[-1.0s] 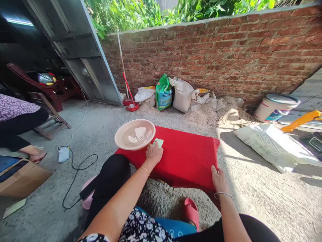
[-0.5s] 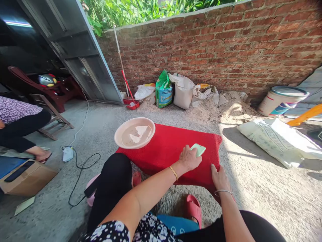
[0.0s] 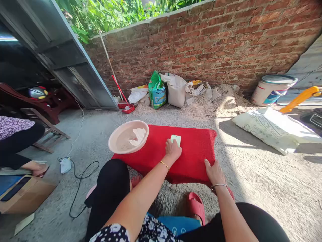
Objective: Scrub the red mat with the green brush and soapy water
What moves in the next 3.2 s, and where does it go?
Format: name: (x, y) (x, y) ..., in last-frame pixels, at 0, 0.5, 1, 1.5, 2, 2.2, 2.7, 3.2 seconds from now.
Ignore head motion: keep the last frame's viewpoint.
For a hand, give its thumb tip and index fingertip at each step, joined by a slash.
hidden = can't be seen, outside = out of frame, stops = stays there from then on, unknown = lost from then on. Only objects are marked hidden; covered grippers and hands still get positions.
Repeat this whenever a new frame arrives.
light green scrub brush: (176, 141) (159, 136) (195, 140) (183, 137) (159, 126) (162, 125) (193, 128) (208, 134)
left hand: (180, 148)/(176, 144) (165, 139)/(162, 137) (196, 146)/(192, 143) (187, 143)/(183, 140) (163, 129)/(160, 128) (167, 129)/(163, 127) (195, 134)/(193, 131) (211, 140)/(207, 137)

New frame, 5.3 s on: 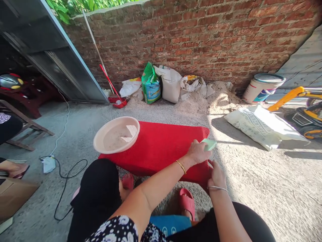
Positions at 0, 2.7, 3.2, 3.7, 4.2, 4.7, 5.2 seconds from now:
light green scrub brush: (208, 145) (155, 155) (128, 165) (131, 157) (132, 156) (137, 155) (158, 170)
left hand: (209, 152)/(206, 145) (157, 163)/(156, 156) (126, 174)/(129, 167) (128, 165)/(132, 159) (130, 163)/(130, 155) (136, 163)/(137, 152) (155, 183)/(159, 168)

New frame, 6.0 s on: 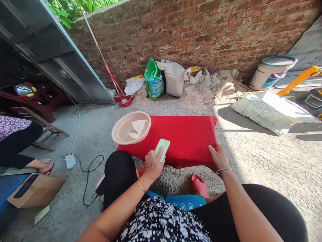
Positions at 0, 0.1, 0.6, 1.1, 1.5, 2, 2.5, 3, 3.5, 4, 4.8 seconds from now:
light green scrub brush: (162, 149) (150, 150) (179, 158) (182, 155) (158, 138) (191, 148) (166, 137) (194, 161) (170, 171) (167, 171) (178, 161)
left hand: (163, 157)/(161, 147) (153, 155)/(149, 147) (178, 168)/(178, 155) (183, 165)/(182, 154) (160, 142)/(157, 135) (191, 155)/(188, 143) (170, 142)/(165, 135) (189, 161)/(190, 165) (168, 163)/(167, 169) (157, 159)/(159, 157) (150, 156)/(154, 145)
right hand: (210, 146)/(216, 144) (210, 146)/(216, 144) (209, 146)/(217, 144) (209, 146)/(216, 144) (209, 146)/(216, 144) (209, 147)/(216, 144) (212, 145)/(215, 144) (218, 144)/(216, 144) (172, 164)/(167, 163) (168, 171)/(167, 164) (176, 166)/(177, 158)

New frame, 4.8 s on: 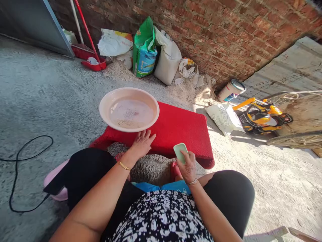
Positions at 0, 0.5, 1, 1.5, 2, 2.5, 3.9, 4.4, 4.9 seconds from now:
light green scrub brush: (181, 153) (181, 148) (209, 156) (179, 144) (183, 141) (210, 146) (198, 137) (161, 128) (182, 130)
left hand: (149, 147)/(155, 135) (157, 150)/(160, 133) (157, 150)/(161, 133) unknown
right hand: (178, 158)/(180, 151) (178, 154)/(180, 147) (204, 159)/(208, 155) (177, 150)/(178, 143) (180, 147)/(182, 141) (206, 148)/(209, 146) (195, 139)/(198, 136) (159, 133)/(160, 128) (180, 134)/(182, 131)

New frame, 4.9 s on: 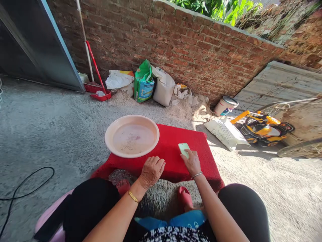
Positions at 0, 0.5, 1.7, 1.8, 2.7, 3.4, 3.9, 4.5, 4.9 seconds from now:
light green scrub brush: (184, 150) (193, 149) (160, 157) (166, 153) (165, 144) (213, 150) (178, 142) (194, 144) (214, 147)
left hand: (164, 164)/(163, 162) (164, 160)/(161, 153) (176, 189)/(177, 184) (175, 186)/(176, 181) (173, 184)/(176, 180) (164, 162)/(164, 153) (166, 158)/(165, 148) stops
right hand: (183, 155)/(185, 151) (189, 152)/(193, 148) (161, 165)/(160, 158) (165, 161)/(165, 154) (161, 148)/(166, 146) (209, 152)/(213, 151) (177, 148)/(178, 144) (195, 149)/(196, 145) (210, 149)/(213, 148)

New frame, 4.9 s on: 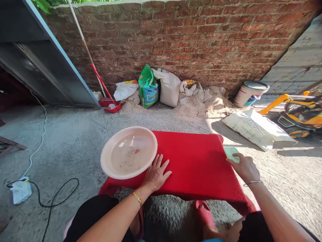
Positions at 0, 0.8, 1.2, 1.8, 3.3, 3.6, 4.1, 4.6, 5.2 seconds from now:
light green scrub brush: (232, 154) (184, 130) (219, 138) (191, 142) (210, 150) (166, 142) (175, 144) (199, 155) (178, 154)
left hand: (169, 172)/(168, 161) (169, 172)/(168, 160) (170, 171)/(169, 160) (169, 171)/(168, 160) (171, 171)/(170, 160) (170, 172)/(170, 167) (169, 173)/(167, 173) (180, 220)/(179, 212) (175, 220)/(174, 215)
right hand: (227, 157)/(231, 154) (184, 135)/(185, 132) (215, 140)/(219, 139) (190, 147)/(192, 144) (208, 154)/(212, 153) (163, 146)/(166, 146) (172, 151)/(176, 146) (194, 158)/(200, 158) (174, 161)/(180, 157)

